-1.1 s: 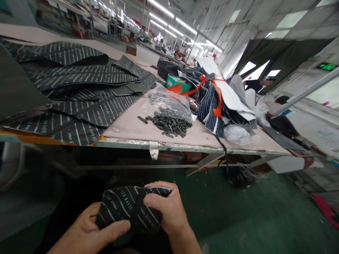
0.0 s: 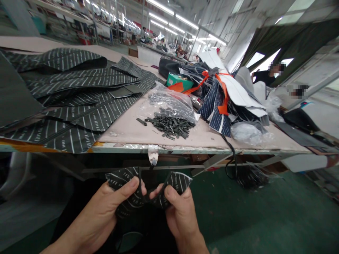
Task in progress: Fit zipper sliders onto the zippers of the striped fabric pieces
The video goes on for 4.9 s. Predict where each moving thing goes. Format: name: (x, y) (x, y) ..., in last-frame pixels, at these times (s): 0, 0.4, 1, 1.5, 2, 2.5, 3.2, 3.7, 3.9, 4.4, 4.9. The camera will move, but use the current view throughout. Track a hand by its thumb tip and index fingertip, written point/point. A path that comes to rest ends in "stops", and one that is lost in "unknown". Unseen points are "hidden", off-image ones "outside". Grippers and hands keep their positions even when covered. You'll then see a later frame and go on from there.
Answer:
dark striped fabric piece with zipper: (147, 196) (148, 184) (148, 183) (149, 182) (149, 181) (148, 180) (149, 179) (149, 178) (149, 177) stops
left hand: (143, 177)/(142, 192) (151, 169)/(143, 188) (151, 168)/(144, 187) (153, 168)/(145, 185) (153, 167)/(145, 184) (153, 168)/(146, 184) (154, 168)/(147, 182) (154, 169)/(148, 184) (157, 167)/(151, 179) (149, 186)/(143, 195) (158, 162)/(155, 164)
right hand: (164, 188)/(159, 190) (161, 170)/(159, 184) (159, 171)/(158, 184) (158, 171)/(159, 182) (159, 170)/(158, 181) (159, 171)/(160, 181) (157, 169)/(157, 180) (157, 170)/(156, 181) (156, 166)/(155, 177) (159, 184)/(157, 179) (155, 169)/(155, 173)

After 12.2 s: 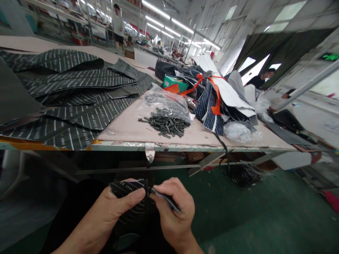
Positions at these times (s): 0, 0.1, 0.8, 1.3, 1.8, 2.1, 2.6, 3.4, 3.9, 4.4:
dark striped fabric piece with zipper: (139, 201) (140, 197) (141, 181) (141, 180) (142, 177) stops
left hand: (148, 187)/(145, 192) (148, 188)/(146, 190) (147, 165)/(139, 182) (148, 165)/(141, 182) (149, 162)/(144, 176) (151, 162)/(147, 174) (151, 162)/(148, 172) (154, 158)/(148, 168) (154, 158)/(150, 164) (152, 160)/(150, 164)
right hand: (154, 196)/(151, 194) (149, 193)/(152, 189) (157, 166)/(156, 182) (155, 166)/(153, 180) (154, 163)/(152, 177) (154, 162)/(152, 176) (154, 161)/(152, 175) (153, 156)/(153, 168) (152, 160)/(152, 167) (153, 164)/(152, 172)

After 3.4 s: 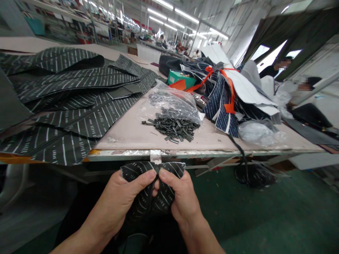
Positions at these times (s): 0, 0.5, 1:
right hand: (159, 170)/(159, 182) (158, 174)/(158, 181) (159, 179)/(158, 188)

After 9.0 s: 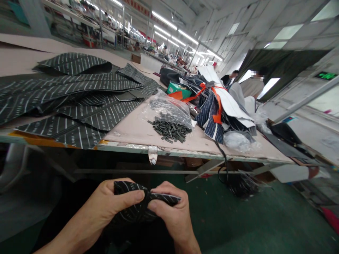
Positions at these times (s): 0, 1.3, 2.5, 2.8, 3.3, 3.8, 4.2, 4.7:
dark striped fabric piece with zipper: (142, 201) (145, 180) (147, 178) (148, 177) (148, 177) (148, 177) (148, 179) (148, 181)
left hand: (147, 193)/(138, 201) (150, 167)/(142, 183) (154, 164)/(146, 176) (155, 165)/(148, 174) (155, 163)/(149, 170) (157, 160)/(152, 164) (154, 164)/(151, 165) (154, 167)/(150, 168)
right hand: (147, 202)/(150, 196) (160, 171)/(159, 187) (157, 166)/(155, 179) (156, 165)/(154, 175) (156, 164)/(153, 175) (156, 164)/(155, 173) (156, 167)/(153, 175) (156, 167)/(154, 173)

